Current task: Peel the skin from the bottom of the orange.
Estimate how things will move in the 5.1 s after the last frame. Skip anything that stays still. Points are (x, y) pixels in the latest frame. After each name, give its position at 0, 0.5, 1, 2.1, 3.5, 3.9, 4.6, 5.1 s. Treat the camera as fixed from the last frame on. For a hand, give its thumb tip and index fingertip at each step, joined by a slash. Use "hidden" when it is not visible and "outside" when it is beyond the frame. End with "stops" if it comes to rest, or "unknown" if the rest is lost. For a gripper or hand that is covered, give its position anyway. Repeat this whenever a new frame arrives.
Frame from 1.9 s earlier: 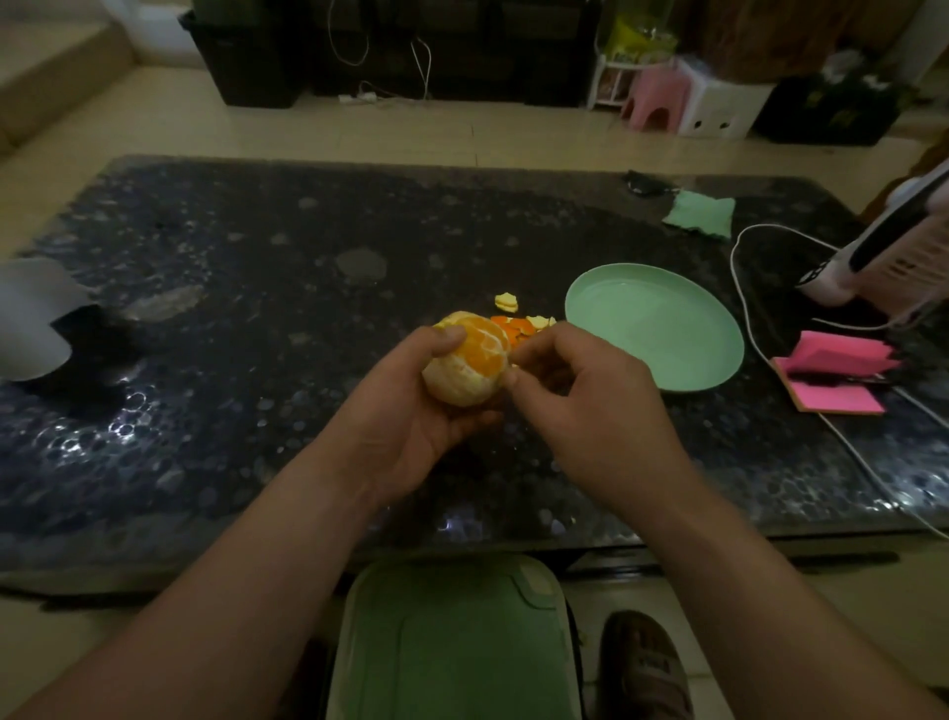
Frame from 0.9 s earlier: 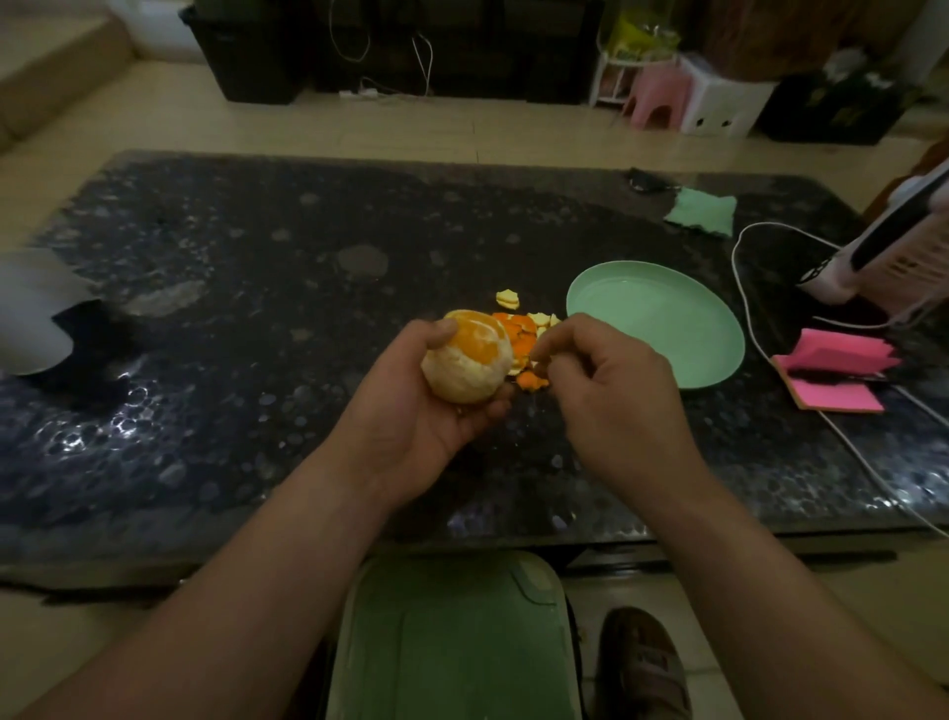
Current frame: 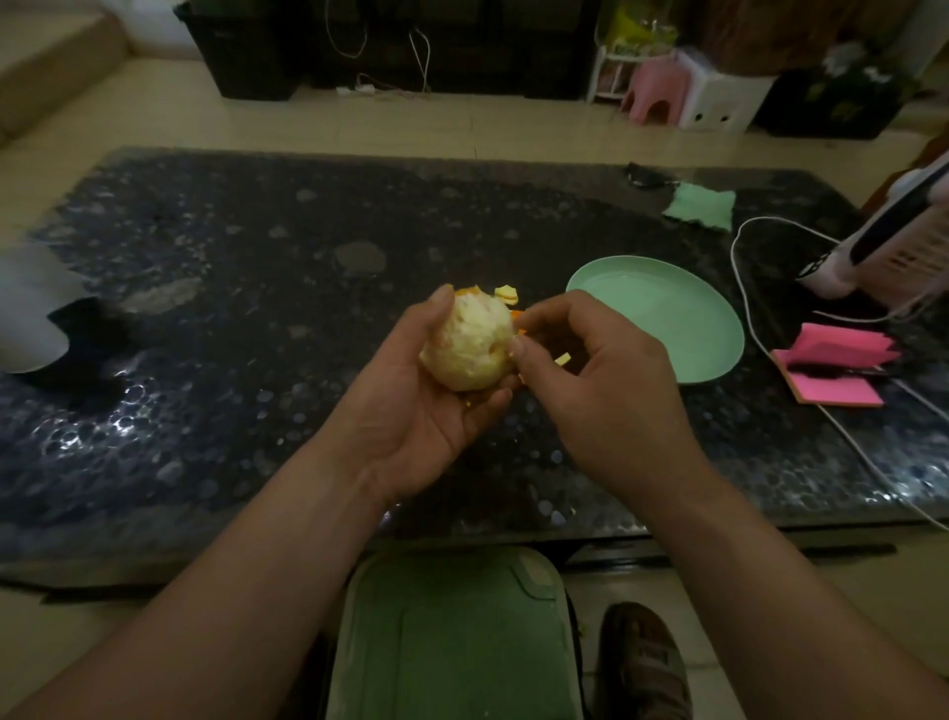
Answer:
partly peeled orange: (470, 341) (477, 360) (485, 365) (475, 348) (421, 371) (408, 362) (461, 371) (461, 375)
left hand: (455, 294)/(506, 313) (478, 324)/(504, 335) (484, 331)/(512, 341) (465, 315)/(510, 326) (409, 330)/(459, 355) (393, 321)/(441, 347) (455, 324)/(495, 348) (464, 322)/(482, 353)
right hand: (520, 344)/(522, 329) (514, 374)/(526, 362) (535, 361)/(544, 371) (534, 347)/(537, 359) (547, 326)/(536, 338) (541, 349)/(541, 349) (499, 367)/(506, 363) (488, 380)/(504, 367)

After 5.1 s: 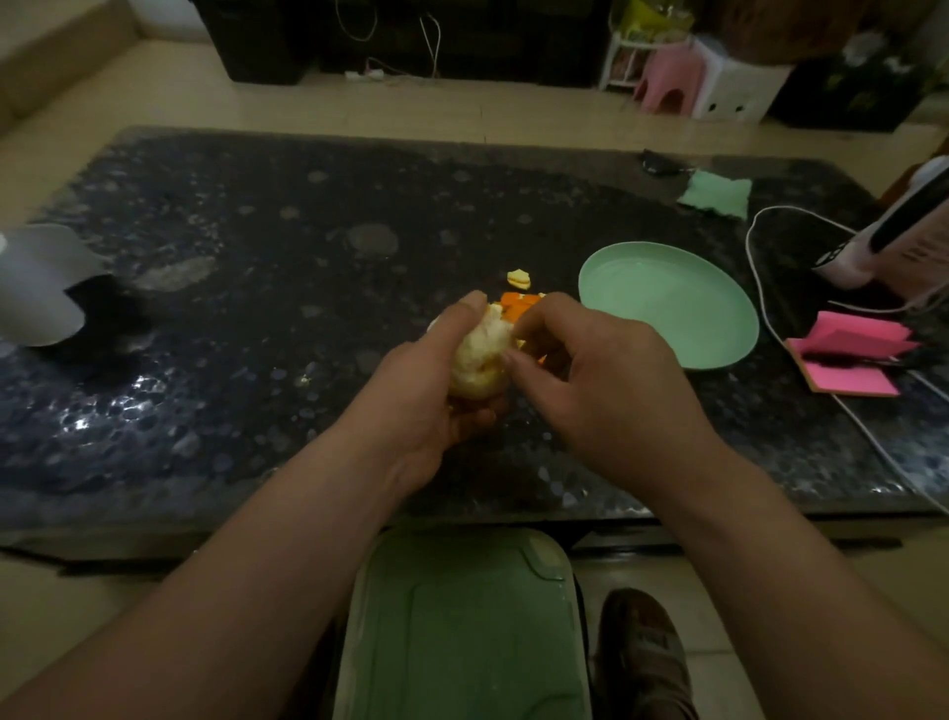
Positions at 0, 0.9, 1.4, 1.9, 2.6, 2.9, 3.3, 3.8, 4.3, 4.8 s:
left hand: (483, 300)/(498, 332) (476, 308)/(476, 343) (495, 313)/(489, 344) (464, 308)/(489, 326) (469, 306)/(493, 326) (481, 313)/(471, 331) (479, 313)/(474, 335) (478, 314)/(485, 339) (462, 314)/(488, 332) (461, 301)/(492, 321)
right hand: (507, 356)/(522, 344) (501, 365)/(499, 356) (523, 344)/(532, 355) (558, 324)/(552, 306) (513, 349)/(515, 333) (510, 354)/(513, 352) (519, 349)/(527, 357) (513, 355)/(517, 354) (551, 334)/(554, 345) (552, 322)/(550, 326)

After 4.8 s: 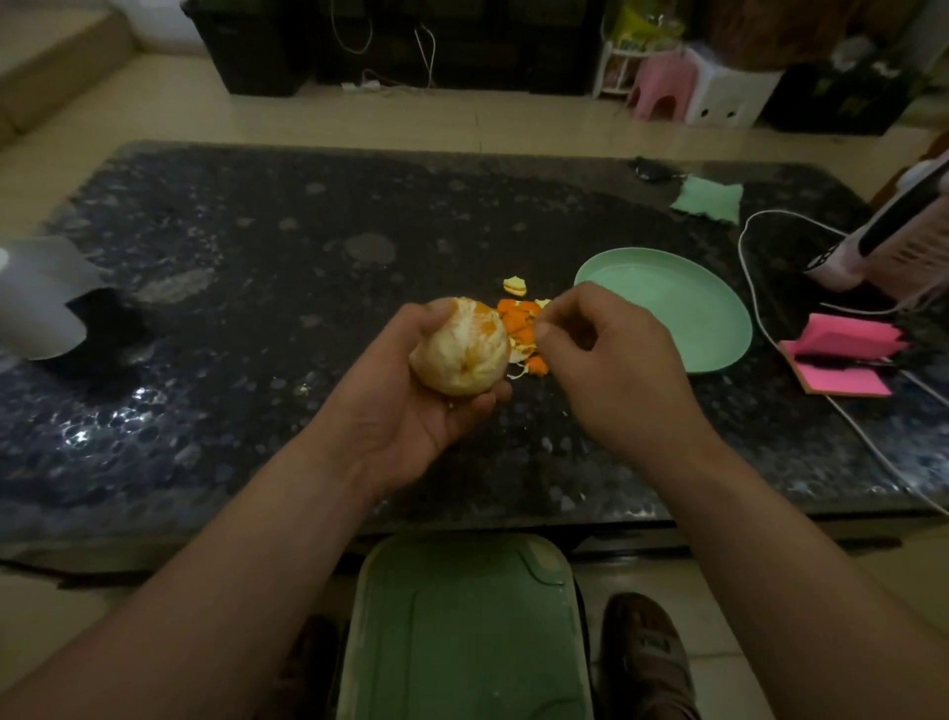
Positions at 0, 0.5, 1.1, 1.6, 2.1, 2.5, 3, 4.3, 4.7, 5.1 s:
partly peeled orange: (463, 347) (468, 348) (466, 353) (466, 361) (468, 360) (475, 353) (474, 354) (474, 358) (476, 363) (465, 346)
left hand: (456, 310)/(488, 329) (462, 315)/(491, 325) (465, 322)/(494, 332) (466, 327)/(495, 341) (469, 327)/(494, 342) (480, 325)/(496, 332) (475, 328)/(491, 336) (477, 326)/(486, 337) (485, 337)/(479, 342) (458, 313)/(492, 326)
right hand: (547, 329)/(545, 332) (502, 360)/(516, 362) (500, 373)/(513, 363) (511, 365)/(514, 372) (510, 367)/(512, 372) (545, 345)/(546, 363) (525, 354)/(526, 361) (523, 345)/(519, 342) (528, 356)/(540, 366) (556, 328)/(548, 323)

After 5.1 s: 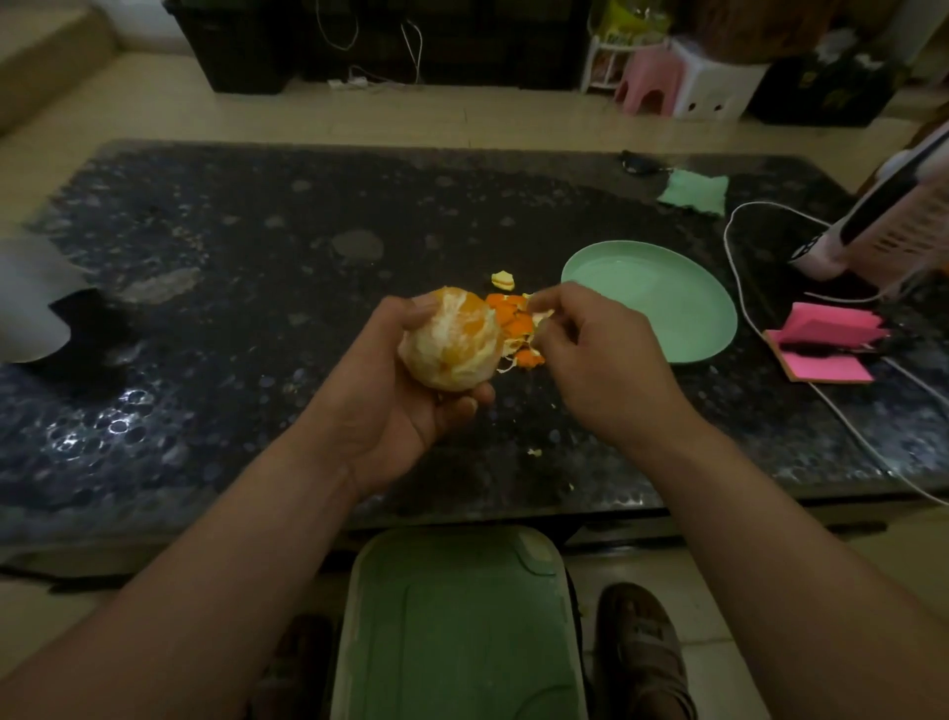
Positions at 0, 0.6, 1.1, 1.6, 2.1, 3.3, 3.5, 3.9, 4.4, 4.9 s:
partly peeled orange: (451, 340) (463, 334) (467, 331) (460, 320) (463, 324) (463, 340) (462, 341) (450, 343) (455, 340) (466, 346)
left hand: (442, 307)/(477, 320) (445, 293)/(492, 321) (454, 302)/(490, 304) (466, 300)/(460, 301) (482, 314)/(458, 303) (445, 302)/(510, 329) (446, 303)/(519, 333) (433, 308)/(493, 333) (445, 309)/(488, 325) (460, 318)/(492, 332)
right hand: (542, 321)/(533, 316) (537, 336)/(541, 347) (497, 347)/(516, 351) (506, 346)/(504, 363) (506, 353)/(511, 374) (534, 324)/(548, 349) (543, 308)/(544, 326) (570, 350)/(567, 346) (500, 353)/(512, 341) (509, 351)/(516, 356)

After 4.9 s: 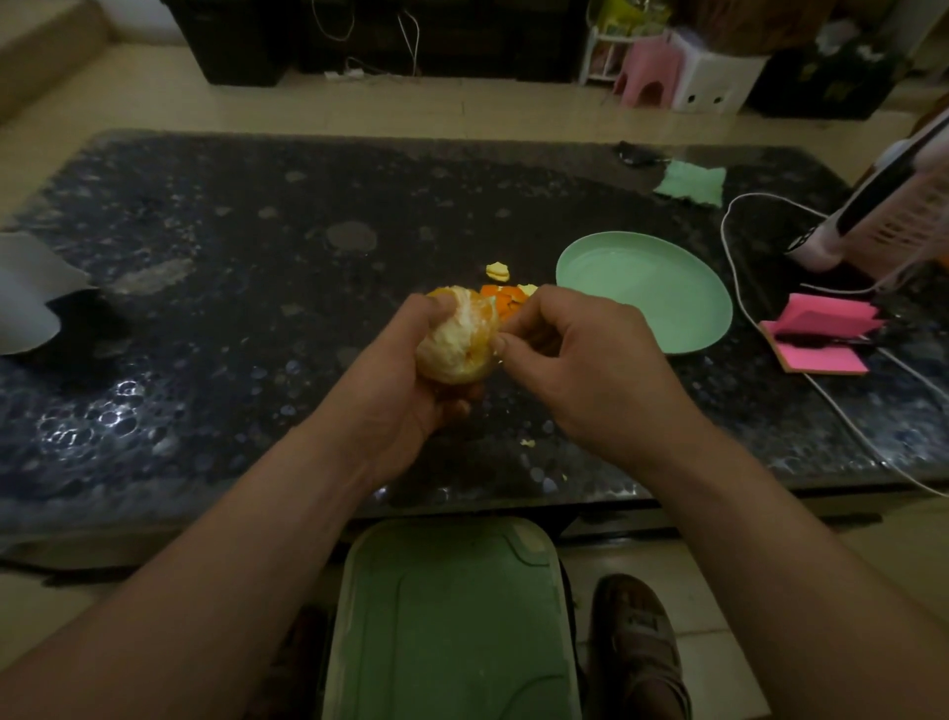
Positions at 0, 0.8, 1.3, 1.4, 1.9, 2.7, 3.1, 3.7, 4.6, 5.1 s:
partly peeled orange: (457, 336) (459, 336) (468, 338) (466, 339) (437, 333) (468, 308) (468, 306) (465, 308) (461, 312) (468, 327)
left hand: (451, 306)/(484, 321) (452, 307)/(483, 322) (455, 303)/(503, 323) (454, 307)/(503, 324) (420, 300)/(477, 322) (448, 278)/(506, 290) (452, 288)/(495, 288) (448, 287)/(488, 289) (441, 291)/(480, 287) (456, 297)/(486, 303)
right hand: (500, 340)/(507, 345) (506, 339)/(514, 344) (536, 321)/(539, 325) (546, 308)/(548, 317) (551, 341)/(537, 339) (502, 321)/(522, 315) (517, 316)/(523, 328) (511, 318)/(516, 322) (514, 321)/(516, 317) (524, 330)/(533, 340)

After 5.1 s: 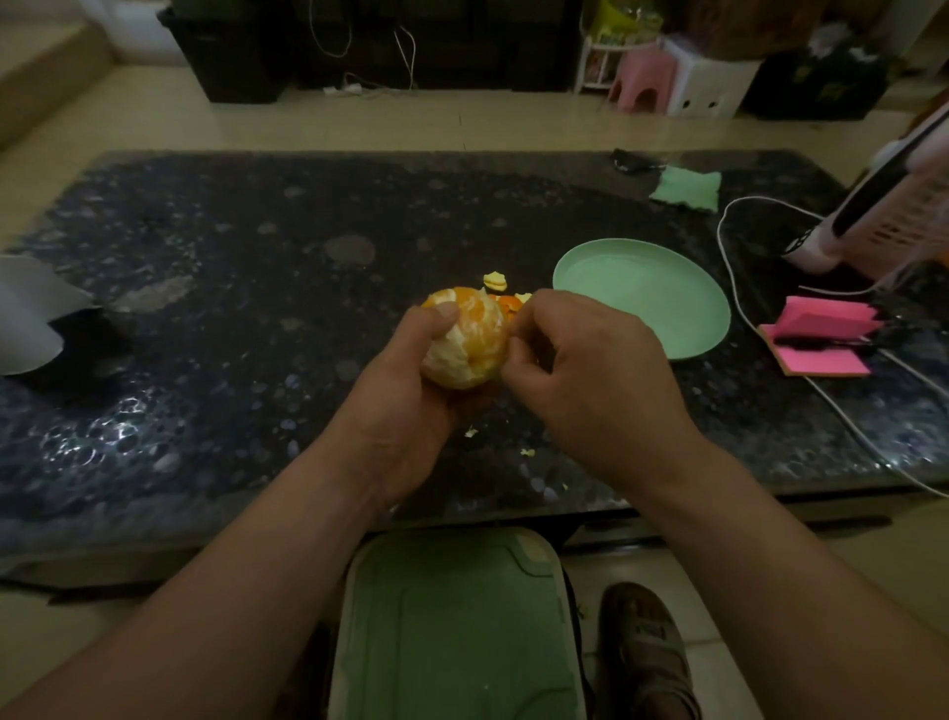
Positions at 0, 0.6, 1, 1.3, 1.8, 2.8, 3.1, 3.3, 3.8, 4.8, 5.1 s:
left hand: (451, 309)/(481, 313) (442, 305)/(485, 315) (433, 299)/(507, 326) (421, 303)/(490, 328) (435, 307)/(484, 308) (444, 321)/(479, 313) (443, 322)/(470, 309) (453, 324)/(459, 306) (427, 317)/(478, 310) (427, 317)/(480, 317) (416, 306)/(489, 325)
right hand: (519, 340)/(528, 350) (509, 341)/(516, 340) (557, 322)/(548, 323) (543, 323)/(551, 354) (492, 340)/(509, 360) (504, 353)/(511, 371) (498, 350)/(507, 366) (503, 353)/(506, 368) (515, 348)/(513, 367) (511, 340)/(515, 359) (525, 326)/(527, 344)

